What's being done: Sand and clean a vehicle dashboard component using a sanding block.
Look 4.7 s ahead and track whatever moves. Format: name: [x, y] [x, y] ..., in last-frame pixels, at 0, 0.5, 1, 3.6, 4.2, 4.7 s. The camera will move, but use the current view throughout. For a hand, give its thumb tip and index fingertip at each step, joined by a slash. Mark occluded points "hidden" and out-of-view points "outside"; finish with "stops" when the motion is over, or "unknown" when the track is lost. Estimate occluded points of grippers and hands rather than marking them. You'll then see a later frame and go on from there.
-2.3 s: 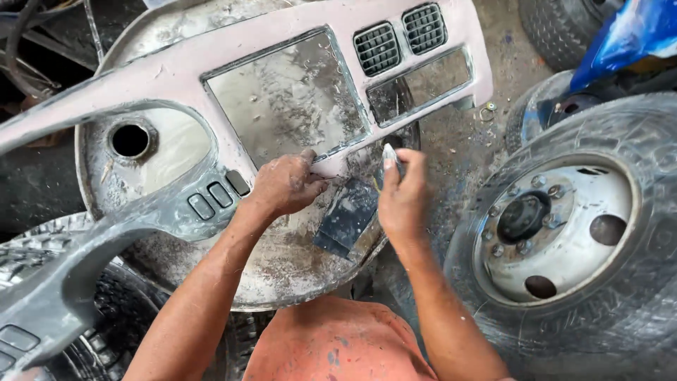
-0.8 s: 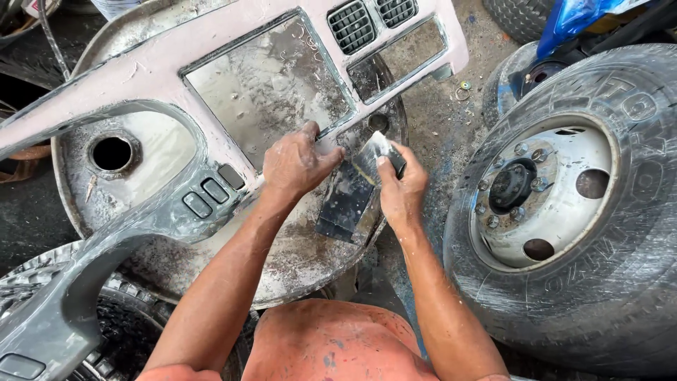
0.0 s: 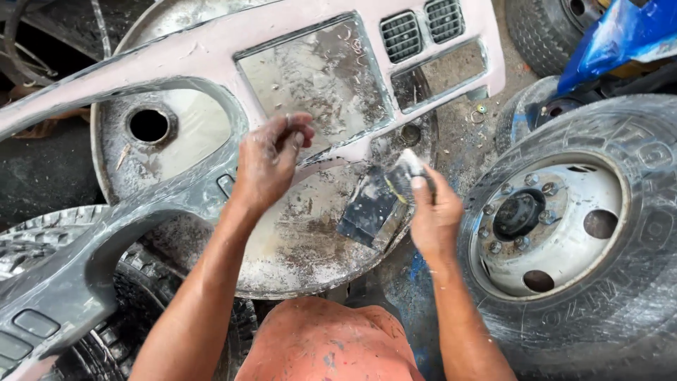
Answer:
pink and gray dashboard panel: [252, 114] [252, 114] [248, 163] [389, 111] [389, 111] [351, 127]
dark sandpaper-wrapped sanding block: [408, 177] [386, 180] [409, 178] hidden [410, 41] [546, 13]
left hand: [297, 136]/[306, 120] [253, 223]/[224, 201] [241, 238]/[163, 259] [252, 153]/[235, 136] [407, 57]/[400, 62] [441, 57]/[376, 53]
right hand: [414, 180]/[417, 162] [392, 180]/[390, 163] [425, 170]/[410, 158] [369, 153]/[348, 129] [414, 54]/[406, 41] [531, 17]/[532, 5]

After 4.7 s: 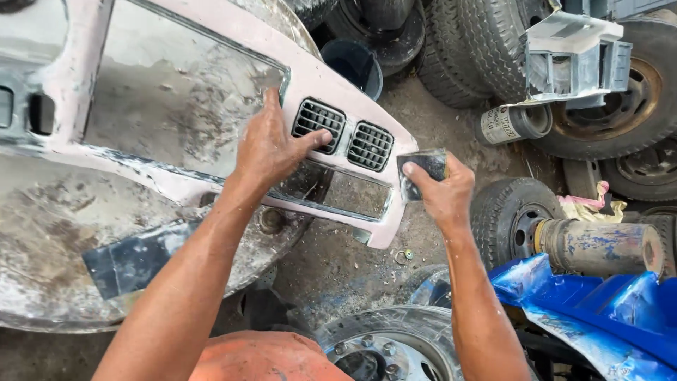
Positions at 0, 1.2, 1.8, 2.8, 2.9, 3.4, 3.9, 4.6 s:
pink and gray dashboard panel: [81, 64] [30, 143] outside outside outside outside outside outside
dark sandpaper-wrapped sanding block: [421, 174] [373, 140] [381, 132] [382, 133] [365, 118] [376, 119] [385, 128] [379, 122]
left hand: [327, 137]/[282, 90] [317, 141]/[298, 109] [311, 141]/[286, 101] [298, 141]/[267, 94] [299, 138]/[279, 102] [299, 139]/[279, 106] [299, 139]/[280, 105] [299, 137]/[284, 103]
right hand: [410, 167]/[417, 160] [370, 138]/[375, 139] [371, 137]/[385, 136] [371, 139]/[378, 132] [356, 128]/[368, 122] [363, 132]/[372, 127] [374, 134]/[379, 131] [365, 131]/[374, 128]

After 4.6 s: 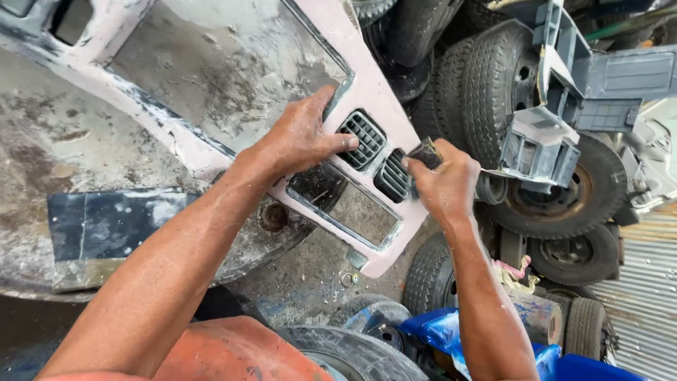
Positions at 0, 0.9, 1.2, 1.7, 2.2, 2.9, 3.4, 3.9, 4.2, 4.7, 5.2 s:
pink and gray dashboard panel: [114, 21] [123, 32] [134, 38] [118, 48] [121, 45] [114, 51] [103, 58] [111, 62] [113, 58] [125, 59] [136, 58]
dark sandpaper-wrapped sanding block: [424, 156] [430, 146] [429, 172] [432, 176] [427, 199] [434, 187] [416, 186] [401, 197] [391, 199] [382, 195] [385, 183]
right hand: [409, 160]/[418, 159] [415, 147]/[423, 147] [415, 173]/[426, 172] [419, 176]/[427, 179] [409, 199]/[415, 198] [418, 188]/[423, 189] [401, 194]/[404, 192] [390, 202]/[403, 202] [392, 207]/[394, 202] [375, 201]/[385, 197] [369, 189]/[387, 189]

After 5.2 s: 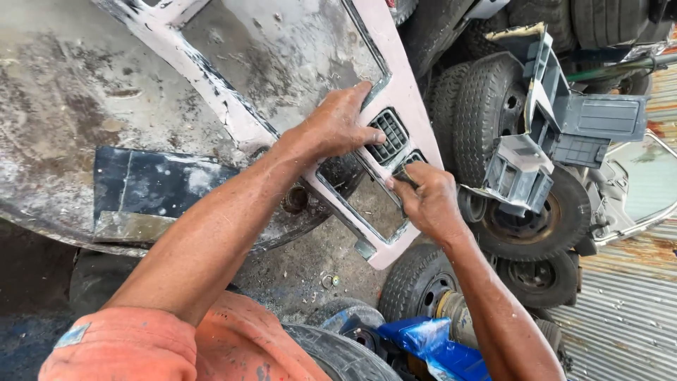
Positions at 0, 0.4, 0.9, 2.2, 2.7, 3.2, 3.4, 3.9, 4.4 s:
pink and gray dashboard panel: [172, 13] [151, 14] [156, 13] [155, 7] [151, 4] outside outside outside outside
dark sandpaper-wrapped sanding block: [405, 178] [406, 184] [420, 168] [418, 196] [407, 176] [400, 166] [376, 143] [374, 141] [380, 149]
left hand: [382, 138]/[373, 94] [379, 135]/[371, 98] [382, 138]/[380, 84] [379, 138]/[372, 108] [373, 135]/[367, 85] [378, 106]/[363, 86] [375, 95]/[365, 94] [364, 82]/[359, 87] [364, 80]/[363, 89]
right hand: [389, 182]/[406, 185] [394, 184]/[407, 189] [398, 162]/[404, 162] [398, 193]/[403, 188] [387, 179]/[393, 174] [378, 170]/[383, 166] [356, 149]/[367, 148] [353, 143]/[358, 140] [356, 146]/[359, 137]

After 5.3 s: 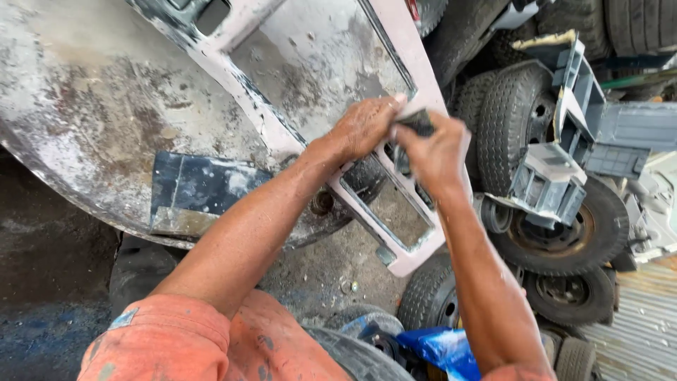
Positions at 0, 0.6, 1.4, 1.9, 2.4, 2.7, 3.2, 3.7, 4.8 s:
pink and gray dashboard panel: [245, 17] [238, 30] [245, 15] [235, 30] [256, 32] [260, 27] [277, 18] [280, 20] [283, 31]
dark sandpaper-wrapped sanding block: [413, 129] [418, 114] [424, 152] [437, 125] [392, 160] [389, 149] [371, 147] [351, 178] [412, 119]
left hand: [399, 95]/[398, 128] [391, 86]/[393, 132] [397, 99]/[391, 126] [393, 102]/[388, 132] [370, 85]/[376, 130] [364, 79]/[371, 124] [372, 91]/[372, 133] [371, 89]/[372, 130] [368, 98]/[367, 138]
right hand: [396, 130]/[398, 124] [396, 124]/[400, 118] [406, 146]/[408, 145] [421, 122]/[422, 131] [374, 151]/[377, 153] [372, 143]/[369, 146] [357, 145]/[359, 147] [336, 173]/[349, 182] [402, 115]/[405, 123]

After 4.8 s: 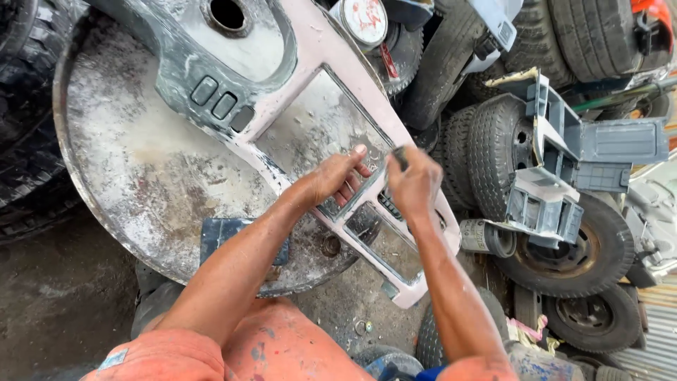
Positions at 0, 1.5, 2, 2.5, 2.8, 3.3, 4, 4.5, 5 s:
pink and gray dashboard panel: [284, 97] [272, 115] [272, 115] [272, 115] [272, 115] [253, 126] [246, 115] [244, 171] [241, 174]
dark sandpaper-wrapped sanding block: [400, 158] hidden hidden hidden [355, 125] [465, 187] [431, 226] [431, 219] [421, 216]
right hand: [392, 156]/[395, 162] [336, 212]/[340, 192] [329, 205]/[336, 185] [299, 136]/[318, 91] [358, 147]/[367, 108] [455, 183]/[453, 171] [419, 225]/[424, 221] [418, 217]/[420, 216] [406, 218]/[418, 218]

